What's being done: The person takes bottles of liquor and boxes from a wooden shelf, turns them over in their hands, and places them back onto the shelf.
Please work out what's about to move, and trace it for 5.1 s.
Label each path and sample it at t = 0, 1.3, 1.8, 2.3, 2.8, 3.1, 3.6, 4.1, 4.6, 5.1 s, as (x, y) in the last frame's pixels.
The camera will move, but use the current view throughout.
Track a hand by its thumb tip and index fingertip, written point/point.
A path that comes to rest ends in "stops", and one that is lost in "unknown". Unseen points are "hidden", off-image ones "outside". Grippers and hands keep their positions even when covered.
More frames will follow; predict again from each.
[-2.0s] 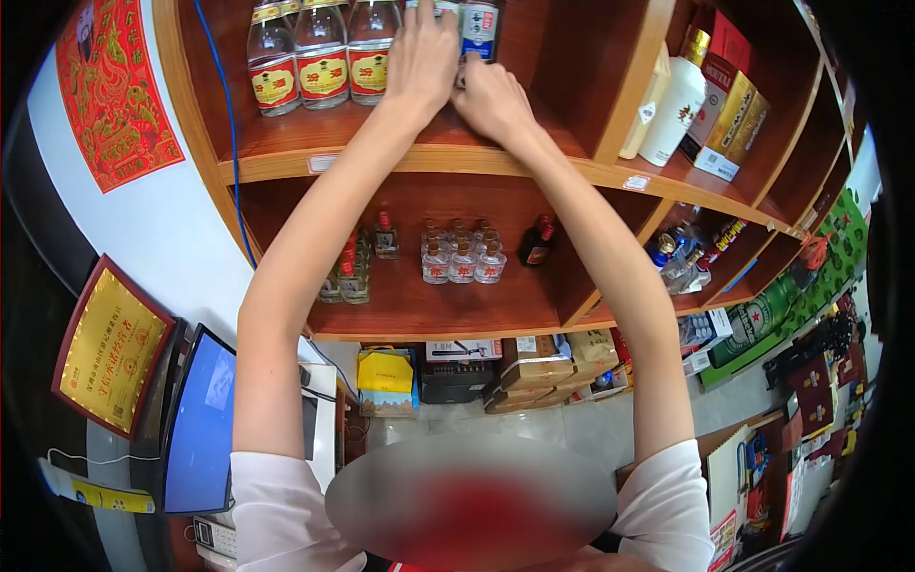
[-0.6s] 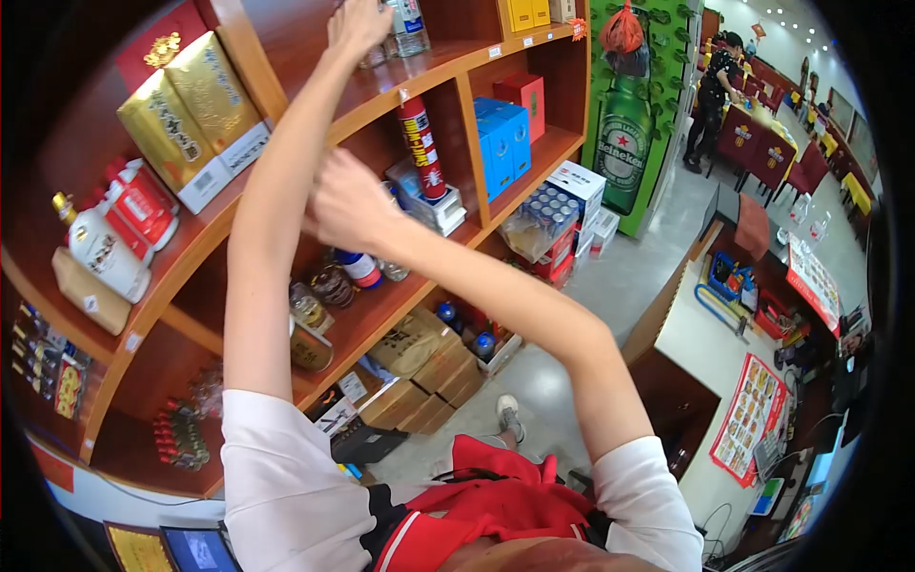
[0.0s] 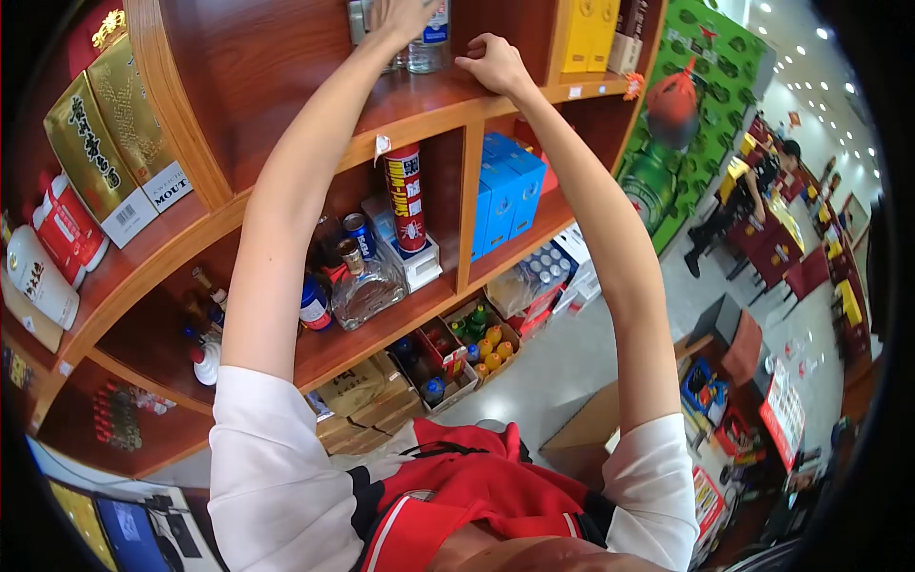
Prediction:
clear liquor bottle with blue cap: (427, 34) (355, 130) (144, 566) hidden hidden hidden (17, 330) (16, 310) stops
left hand: (435, 3)/outside (382, 150)/(275, 63) unknown
right hand: (452, 63)/(471, 47) (418, 173)/(429, 97) (170, 541)/(123, 529) unknown

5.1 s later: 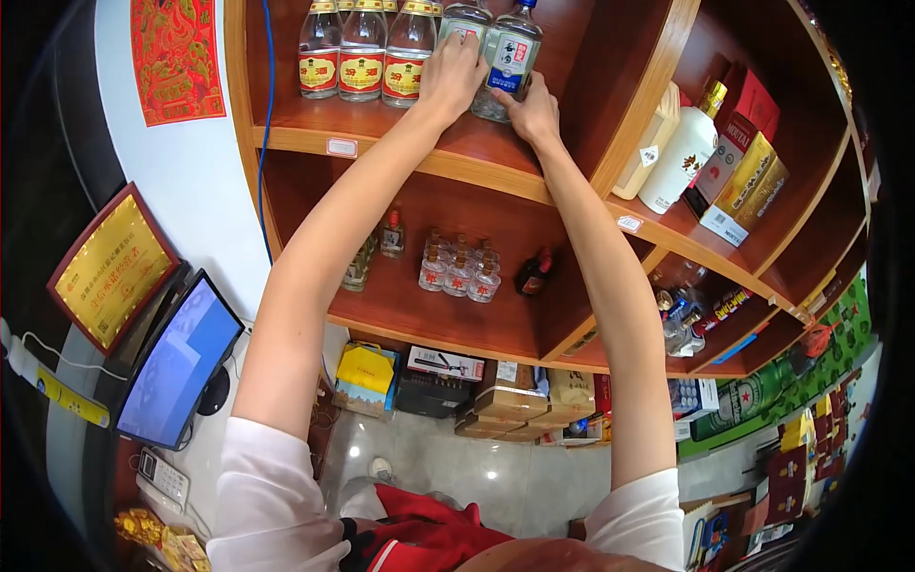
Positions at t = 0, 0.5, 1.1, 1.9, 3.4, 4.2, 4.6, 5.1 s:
left hand: (483, 57)/(470, 50) (487, 59)/(471, 53) (494, 59)/(483, 57) (581, 60)/(565, 64) (729, 248)/(725, 245) (805, 251)/(808, 240) (795, 231)/(796, 218) (796, 236)/(799, 222)
right hand: (492, 92)/(525, 76) (493, 92)/(525, 78) (495, 96)/(539, 86) (482, 163)/(506, 167) (792, 264)/(797, 261) (757, 239)/(767, 230) (759, 242)/(767, 237) (765, 244)/(773, 242)

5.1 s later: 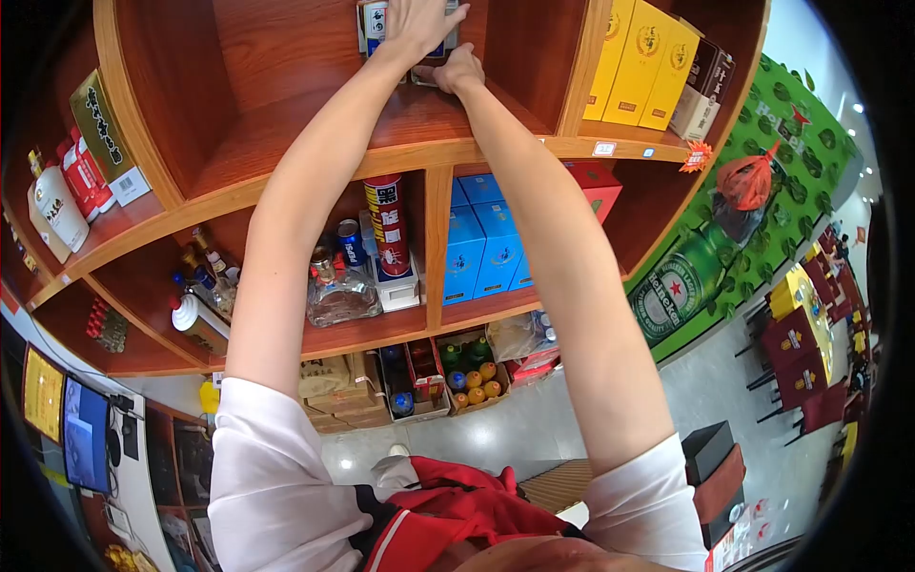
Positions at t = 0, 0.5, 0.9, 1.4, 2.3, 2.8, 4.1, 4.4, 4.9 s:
clear liquor bottle with blue cap: (435, 37) (477, 36) (277, 336) (127, 466) hidden (27, 251) (33, 234) stops
clear liquor bottle with blue cap: (375, 29) (375, 29) (375, 29) (375, 29) (375, 29) (375, 29) (375, 29) (375, 29) (380, 81)
left hand: (460, 4)/outside outside (300, 358)/(222, 325) (127, 470)/(100, 463) unknown
right hand: (406, 72)/(468, 53) (445, 87)/(510, 60) (341, 371)/(360, 336) (165, 477)/(150, 450) (26, 330)/(17, 298) (36, 273)/(41, 243) (31, 328)/(28, 325) (117, 390)/(124, 395) (259, 335)/(279, 335)

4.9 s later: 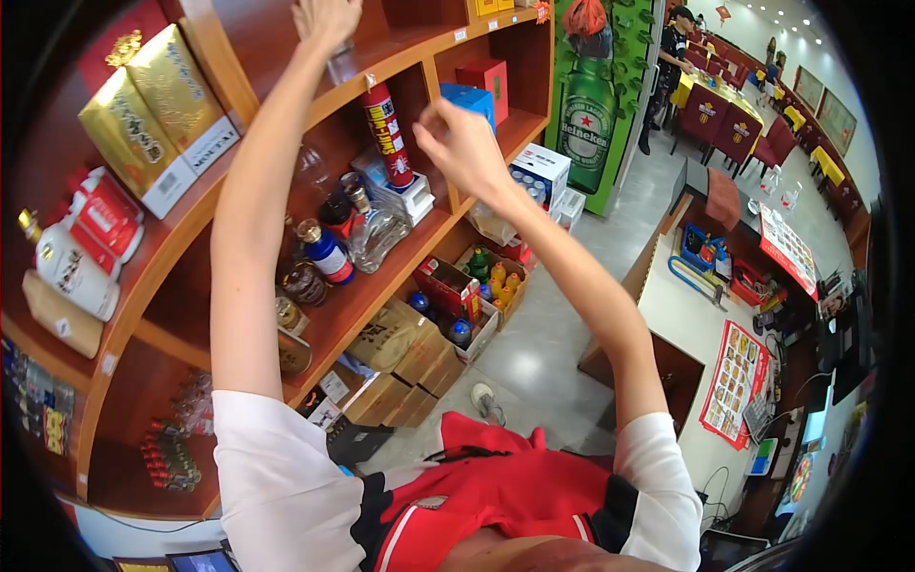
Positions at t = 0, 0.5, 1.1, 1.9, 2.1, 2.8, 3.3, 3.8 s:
clear liquor bottle with blue cap: (339, 49) (333, 40) (328, 34) (361, 65) (327, 165) outside hidden (47, 396)

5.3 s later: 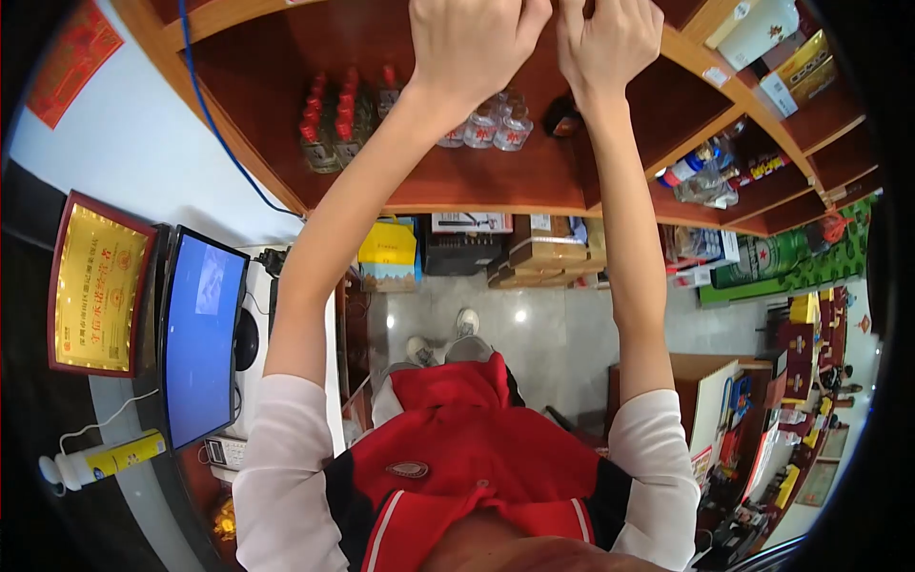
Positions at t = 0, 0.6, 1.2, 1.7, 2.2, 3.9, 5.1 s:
right hand: outside outside (757, 100)/(769, 98) unknown

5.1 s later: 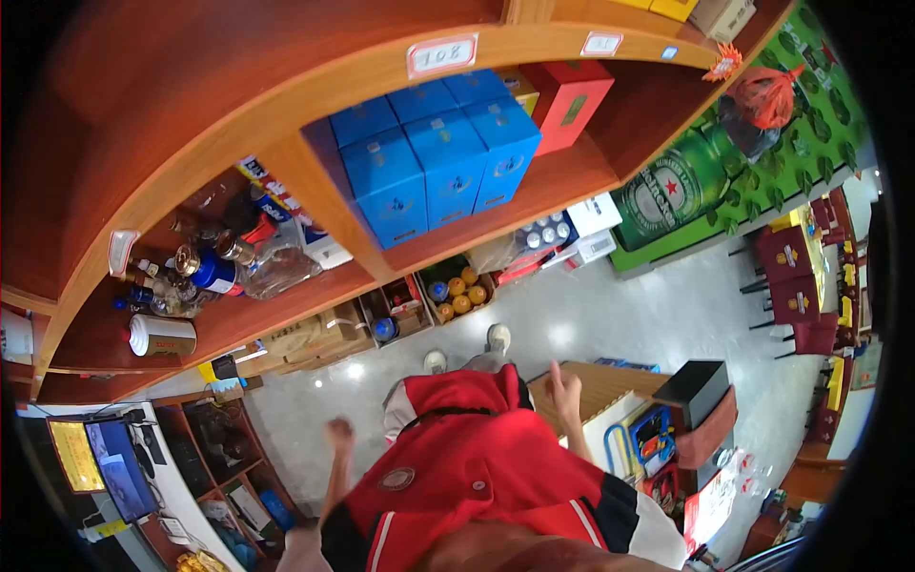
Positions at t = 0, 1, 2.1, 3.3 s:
blue liquor box with dark side: (503, 154) (487, 159) (462, 292) hidden
left hand: (340, 422)/(348, 428) (461, 305)/(469, 301) (500, 295)/(535, 273) (137, 362)/(56, 393)
right hand: (552, 363)/(547, 389) (524, 182)/(526, 125) (579, 279)/(555, 217) unknown

